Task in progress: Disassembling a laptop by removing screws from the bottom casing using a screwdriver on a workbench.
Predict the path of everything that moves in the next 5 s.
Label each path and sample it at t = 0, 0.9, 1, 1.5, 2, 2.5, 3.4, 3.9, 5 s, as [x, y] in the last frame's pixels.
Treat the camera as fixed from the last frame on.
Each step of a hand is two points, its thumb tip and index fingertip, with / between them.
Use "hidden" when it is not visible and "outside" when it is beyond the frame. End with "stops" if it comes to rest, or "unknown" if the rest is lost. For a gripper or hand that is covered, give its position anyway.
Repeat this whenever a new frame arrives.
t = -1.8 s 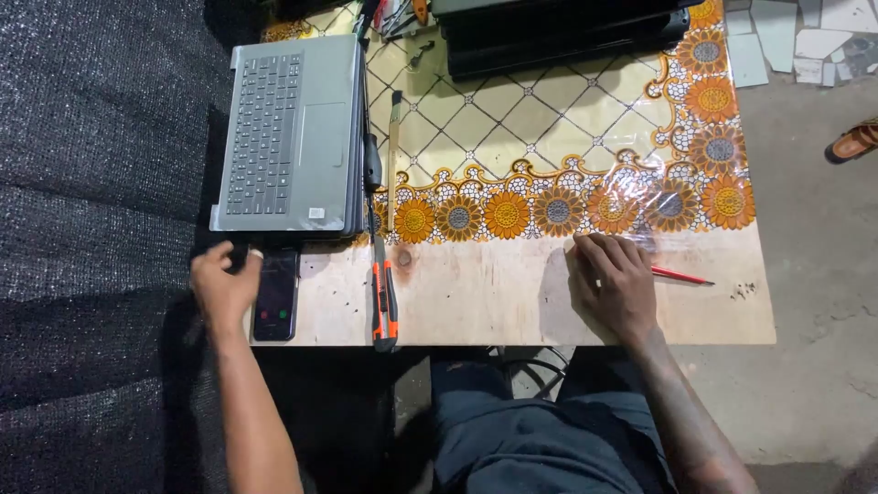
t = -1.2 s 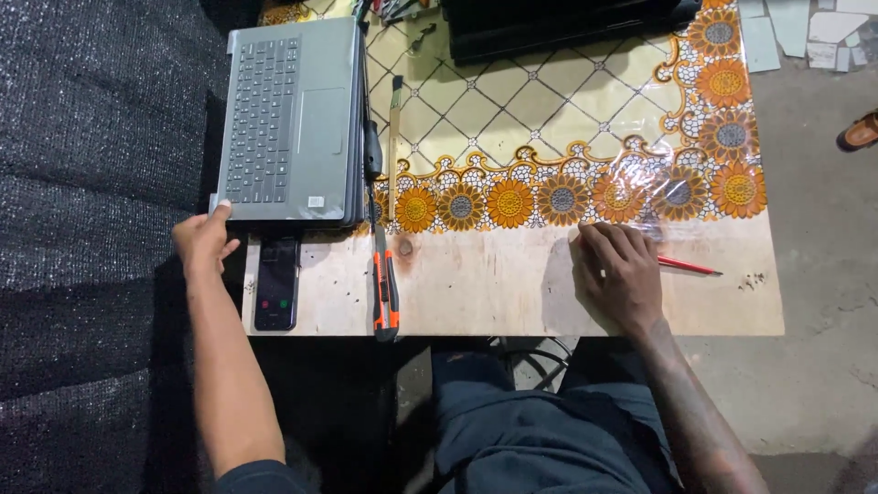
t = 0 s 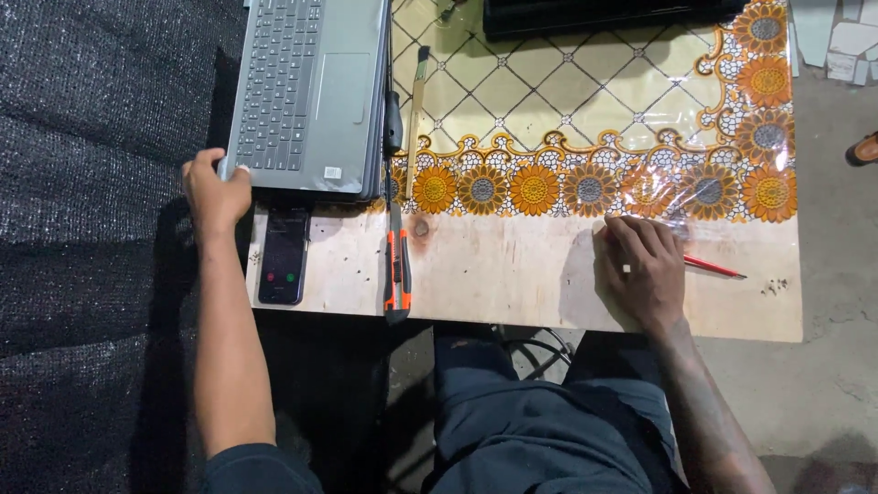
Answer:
silver laptop base: [305, 82] [303, 90] [302, 90] [309, 81] [302, 66] [313, 91] [332, 71] [346, 104] [581, 273]
red-handled screwdriver: [687, 259] [687, 259] [687, 259] [687, 259] [687, 259] [687, 259] [687, 259] [687, 259] [764, 363]
left hand: [237, 174]/[222, 157] [317, 174]/[305, 145] [366, 197]/[335, 143] [363, 190]/[343, 137] [324, 181]/[347, 151] [330, 190]/[334, 191] [268, 166]/[265, 135] [239, 232]/[194, 215] [505, 353]/[512, 337]
right hand: [605, 244]/[605, 221] [604, 242]/[604, 220] [605, 243]/[605, 220] [607, 245]/[608, 220] [609, 244]/[611, 222] [609, 245]/[610, 222] [607, 248]/[614, 221] [622, 246]/[617, 219] [710, 375]/[703, 336]

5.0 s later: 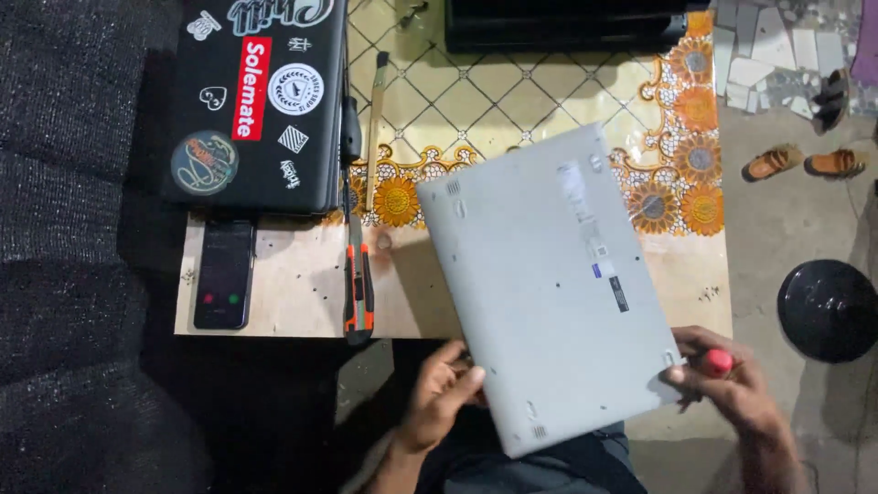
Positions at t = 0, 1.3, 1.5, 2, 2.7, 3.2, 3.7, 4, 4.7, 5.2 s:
silver laptop base: [551, 285] [554, 273] [555, 275] [557, 271] [560, 262] stops
red-handled screwdriver: [708, 362] [654, 207] [652, 207] [654, 210] [763, 396] [703, 363] [554, 365] [525, 354] [512, 345] [507, 330]
left hand: [483, 371]/[488, 354] [580, 347]/[594, 357] [580, 350]/[591, 356] [583, 343]/[591, 350] [582, 342]/[592, 353] [530, 356]/[529, 355] [479, 343]/[456, 312] [477, 345]/[452, 311] [478, 343]/[451, 309] [482, 337]/[451, 305]
right hand: [669, 379]/[659, 342] [652, 214]/[628, 205] [660, 212]/[628, 206] [662, 218]/[628, 197] [770, 384]/[796, 367] [726, 376]/[789, 364] [556, 383]/[624, 366] [524, 371]/[573, 348] [507, 360]/[558, 339] [503, 341]/[552, 318]

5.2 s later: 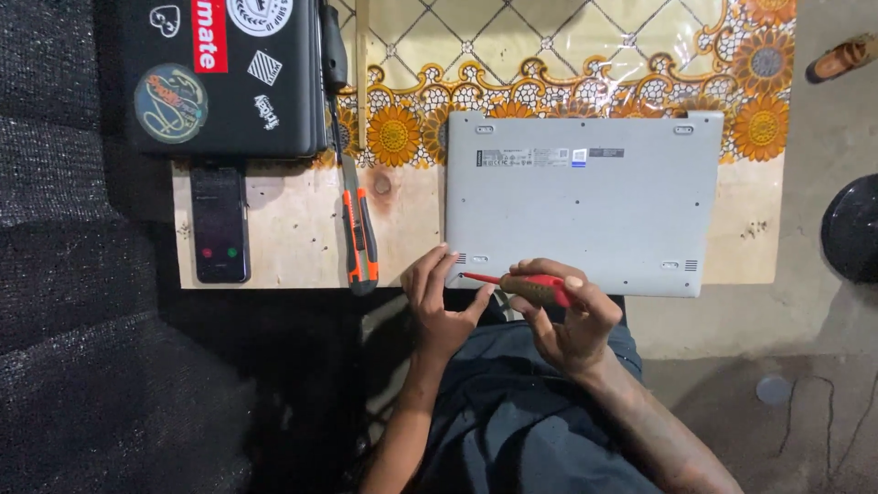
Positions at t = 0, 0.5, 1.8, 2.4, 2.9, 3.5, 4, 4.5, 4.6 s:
red-handled screwdriver: [519, 284] [500, 282] [473, 265] [459, 301] [457, 291] [454, 280] [463, 322] [449, 290] [459, 285]
left hand: [493, 287]/[458, 255] [486, 288]/[458, 254] [479, 272]/[470, 271] [451, 283]/[456, 278] [442, 309]/[445, 286] [413, 270]/[401, 280] [454, 290]/[469, 273] [474, 280]/[455, 288] [471, 277]/[450, 290]
right hand: [513, 301]/[568, 281] [502, 311]/[519, 282] [483, 301]/[461, 276] [465, 357]/[439, 334] [445, 324]/[436, 328] [436, 339]/[433, 321] [480, 303]/[441, 343] [452, 291]/[451, 271] [452, 288]/[457, 278]

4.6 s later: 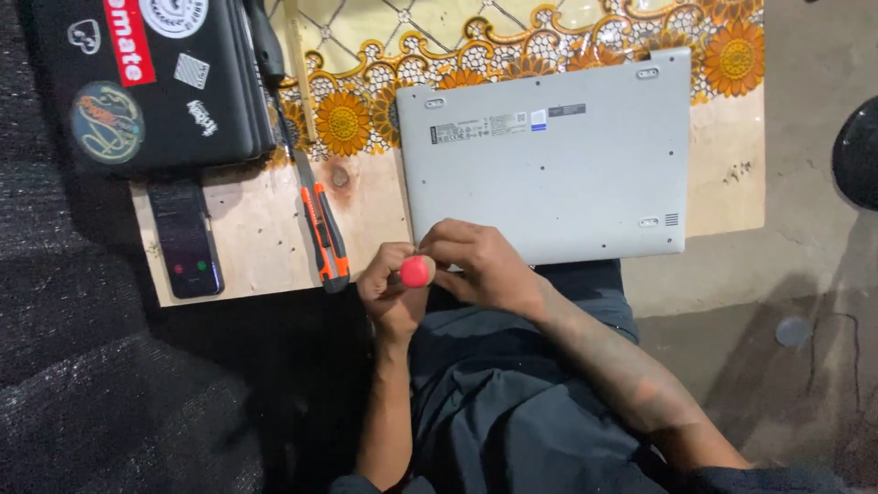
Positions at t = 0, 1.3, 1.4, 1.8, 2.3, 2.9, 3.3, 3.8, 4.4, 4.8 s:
red-handled screwdriver: [421, 269] [407, 313] [402, 311] [421, 297] [444, 245] [466, 235] [528, 174] [546, 154] [543, 152] [513, 139]
left hand: [440, 258]/[420, 275] [441, 277]/[430, 268] [436, 278]/[432, 267] [428, 274]/[429, 264] [439, 261]/[431, 259] [433, 261]/[432, 265] [408, 250]/[410, 251] [357, 180]/[359, 169] [358, 189]/[363, 177] [361, 200]/[354, 175]
right hand: [414, 274]/[417, 262] [414, 293]/[411, 292] [411, 289]/[403, 293] [421, 284]/[411, 280] [431, 260]/[423, 256] [451, 245]/[443, 245] [492, 200]/[489, 196] [514, 178]/[516, 163] [511, 178]/[515, 162] [478, 167]/[483, 154]

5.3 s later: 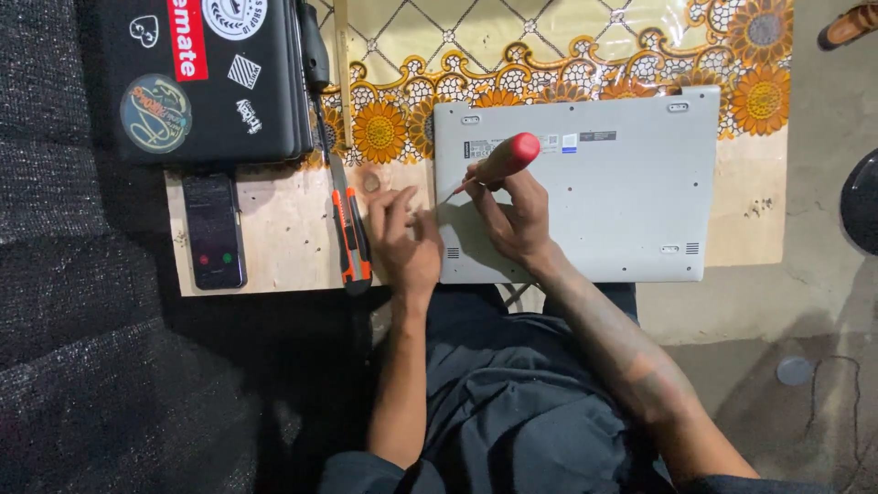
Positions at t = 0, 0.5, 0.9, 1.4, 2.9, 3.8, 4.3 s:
red-handled screwdriver: [494, 166] [491, 179] [488, 180] [488, 178] [435, 194] [421, 192] [438, 170]
left hand: [417, 211]/[418, 191] [384, 196]/[389, 189] [385, 190]/[386, 189] [390, 194]/[391, 186] [436, 202]/[444, 211] [450, 197]/[433, 198] [449, 199]/[438, 181]
right hand: [471, 183]/[468, 175] [475, 194]/[468, 190] [473, 195]/[467, 193] [474, 196]/[467, 194] [407, 214]/[399, 173] [433, 204]/[434, 184] [441, 184]/[437, 183]

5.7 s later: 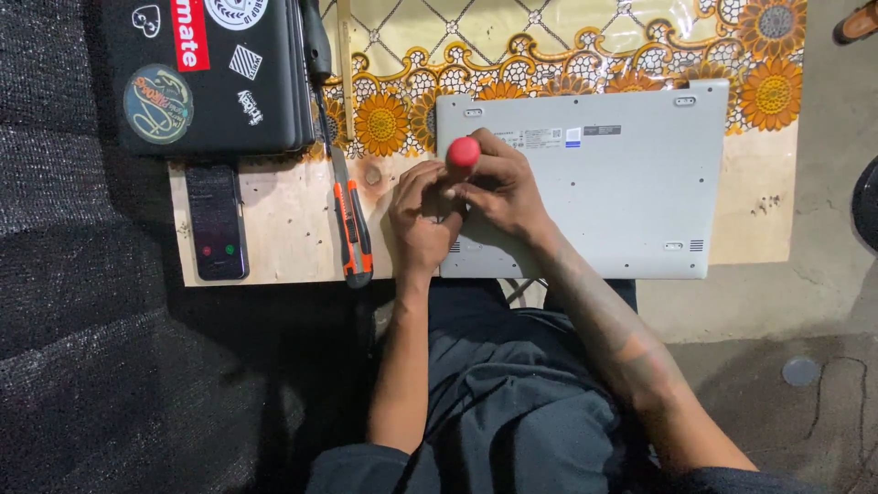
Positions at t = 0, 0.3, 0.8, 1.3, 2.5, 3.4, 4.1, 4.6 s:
red-handled screwdriver: [460, 166] [446, 158] [447, 147] [483, 122] [524, 109] [540, 107] stops
left hand: [459, 198]/[449, 175] [464, 189]/[453, 177] [460, 194]/[451, 178] [459, 195]/[456, 182] [461, 187]/[441, 179] [452, 179]/[445, 187] [466, 186]/[460, 185] [455, 188]/[442, 185]
right hand: [445, 185]/[451, 184] [450, 178]/[443, 172] [446, 184]/[443, 174] [459, 164]/[453, 163] [486, 143]/[483, 125] [497, 138]/[495, 119] [503, 133]/[502, 112] [503, 132]/[500, 114]

